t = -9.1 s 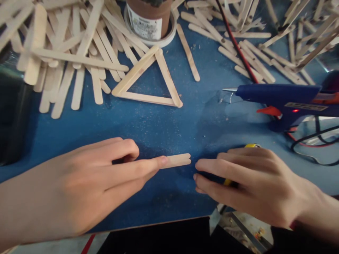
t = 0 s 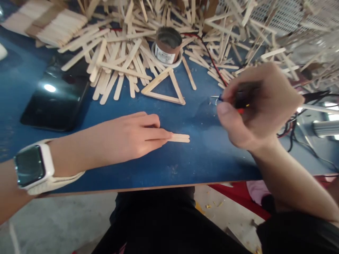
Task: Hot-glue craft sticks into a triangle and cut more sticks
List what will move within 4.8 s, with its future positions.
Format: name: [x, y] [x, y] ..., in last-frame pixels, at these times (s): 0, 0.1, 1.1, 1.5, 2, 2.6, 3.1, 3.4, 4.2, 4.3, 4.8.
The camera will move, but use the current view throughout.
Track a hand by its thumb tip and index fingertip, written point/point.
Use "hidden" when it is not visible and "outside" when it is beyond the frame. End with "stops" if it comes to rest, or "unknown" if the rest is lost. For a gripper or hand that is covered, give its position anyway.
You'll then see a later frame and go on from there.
yellow utility knife: [246, 93] [264, 96] [206, 132] [214, 132] [212, 134] stops
wooden craft stick: [168, 139] [165, 128] [165, 140] [169, 141] [171, 140] [170, 139] [170, 139] [170, 139] [168, 137] [168, 137] [170, 140]
wooden craft stick: [169, 135] [166, 124] [154, 101] stops
left hand: [155, 136]/[166, 141] [151, 123]/[165, 126] [162, 131]/[164, 143] [169, 137]/[168, 145] [172, 138]/[170, 145] [170, 135]/[180, 141] [170, 136]/[181, 139] [168, 136]/[183, 138] [168, 114]/[179, 116] [169, 129]/[177, 132] [171, 136]/[169, 148]
right hand: [221, 102]/[221, 102] [232, 101]/[238, 103] [194, 135]/[183, 135] [190, 139]/[186, 140] [188, 140]/[185, 141] stops

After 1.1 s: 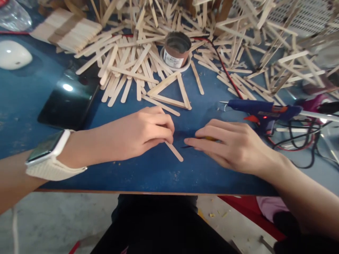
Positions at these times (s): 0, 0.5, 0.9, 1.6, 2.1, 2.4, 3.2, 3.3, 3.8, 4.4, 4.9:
yellow utility knife: [213, 140] [222, 141] [220, 143] [219, 143] [218, 143] [218, 143] [218, 143] [218, 144] [217, 144] [215, 144] [213, 145]
left hand: [166, 136]/[168, 147] [174, 142]/[172, 150] [176, 143]/[174, 150] [174, 140]/[184, 147] [174, 141]/[185, 145] [173, 141]/[187, 145] [173, 119]/[185, 121] [174, 134]/[182, 138] [175, 141]/[172, 153] [174, 142]/[176, 155] [174, 142]/[174, 153]
right hand: [199, 142]/[188, 141] [195, 146]/[191, 147] [193, 146]/[190, 147] [192, 146]/[189, 149] [193, 144]/[188, 150] [193, 145]/[189, 148] [193, 147]/[188, 149] [193, 147]/[188, 149] [193, 145]/[188, 148] [191, 146]/[186, 151] [185, 148]/[184, 151]

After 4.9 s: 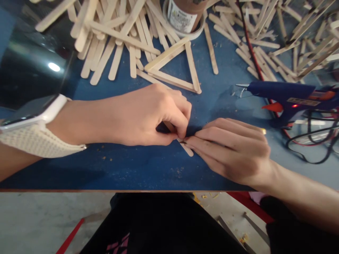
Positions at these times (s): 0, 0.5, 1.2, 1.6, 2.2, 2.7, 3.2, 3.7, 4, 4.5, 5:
yellow utility knife: [225, 138] [234, 134] [235, 135] [234, 137] [236, 138] [236, 139] [231, 139] [230, 137] [230, 140] stops
left hand: [177, 133]/[176, 147] [177, 130]/[177, 145] [176, 131]/[179, 144] [178, 133]/[183, 145] [178, 133]/[182, 148] [179, 134]/[182, 149] [177, 134]/[180, 149] [180, 134]/[181, 149] [179, 134]/[183, 148] [179, 134]/[197, 137] [179, 132]/[194, 136]
right hand: [190, 141]/[188, 144] [195, 141]/[190, 144] [204, 136]/[196, 140] [204, 140]/[193, 143] [204, 142]/[193, 144] [200, 142]/[190, 146] [200, 141]/[192, 143] [199, 140]/[194, 142] [211, 140]/[201, 140] [208, 138]/[199, 141] [208, 138]/[199, 142]

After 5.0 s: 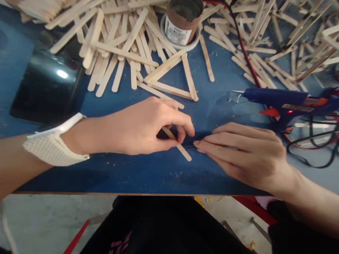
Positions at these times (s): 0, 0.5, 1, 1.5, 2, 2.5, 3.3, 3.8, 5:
yellow utility knife: [228, 147] [226, 146] [223, 146] [221, 148] [221, 148] [225, 147] [221, 148] [225, 147] [220, 147]
left hand: [177, 139]/[192, 142] [178, 141]/[196, 131] [177, 139]/[199, 134] [178, 140]/[194, 138] [177, 141]/[195, 140] [181, 141]/[195, 137] [180, 143]/[193, 137] [181, 142]/[197, 136] [178, 140]/[196, 139]
right hand: [206, 143]/[197, 147] [205, 143]/[196, 146] [202, 143]/[195, 148] [199, 146]/[192, 147] [196, 147]/[190, 147] [203, 145]/[197, 148] [195, 149]/[191, 148] [206, 146]/[198, 149] [203, 148]/[192, 151]

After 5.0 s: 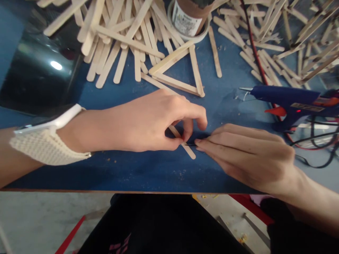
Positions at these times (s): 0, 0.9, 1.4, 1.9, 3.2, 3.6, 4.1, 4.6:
right hand: [208, 146]/[198, 149] [206, 147]/[200, 153] [214, 142]/[205, 153] [209, 143]/[203, 146] [209, 143]/[203, 148] [212, 142]/[202, 149] [205, 144]/[198, 149] [209, 145]/[201, 148]

